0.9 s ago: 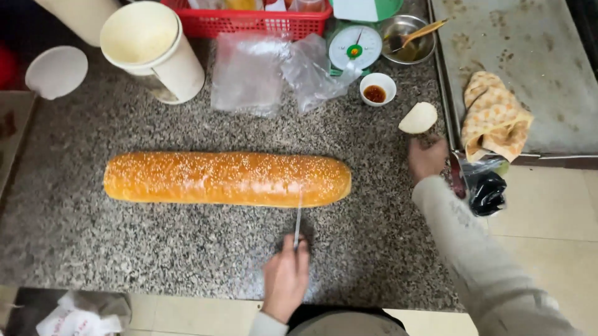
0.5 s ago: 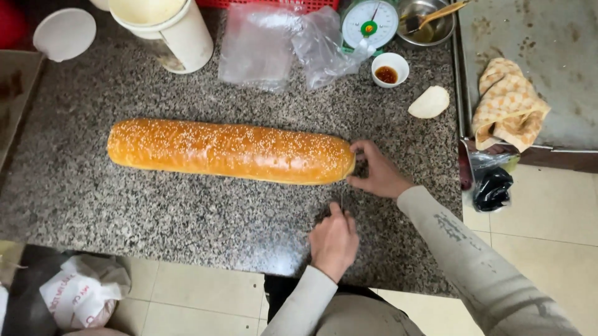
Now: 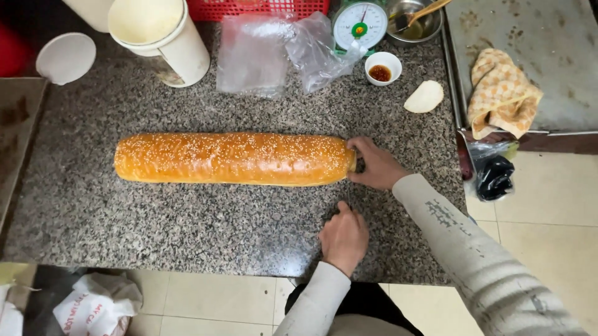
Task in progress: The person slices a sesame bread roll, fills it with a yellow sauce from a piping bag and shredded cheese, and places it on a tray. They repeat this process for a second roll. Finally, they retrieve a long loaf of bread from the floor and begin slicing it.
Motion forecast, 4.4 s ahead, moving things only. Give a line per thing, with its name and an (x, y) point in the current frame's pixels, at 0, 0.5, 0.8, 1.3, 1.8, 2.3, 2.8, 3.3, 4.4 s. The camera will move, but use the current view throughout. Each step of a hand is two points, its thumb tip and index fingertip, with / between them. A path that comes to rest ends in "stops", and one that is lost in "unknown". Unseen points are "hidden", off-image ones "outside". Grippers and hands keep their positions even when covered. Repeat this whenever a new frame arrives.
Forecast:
bread knife: (347, 185) (348, 182) (349, 182) (349, 184) (349, 193) (348, 184) (349, 198) (348, 194) (345, 199)
left hand: (357, 214)/(341, 206) (363, 215)/(345, 206) (363, 218)/(346, 209) (364, 220)/(348, 214) (365, 227)/(349, 221) (365, 221)/(351, 217) (365, 233)/(349, 226) (363, 230)/(350, 227) (361, 236)/(349, 234)

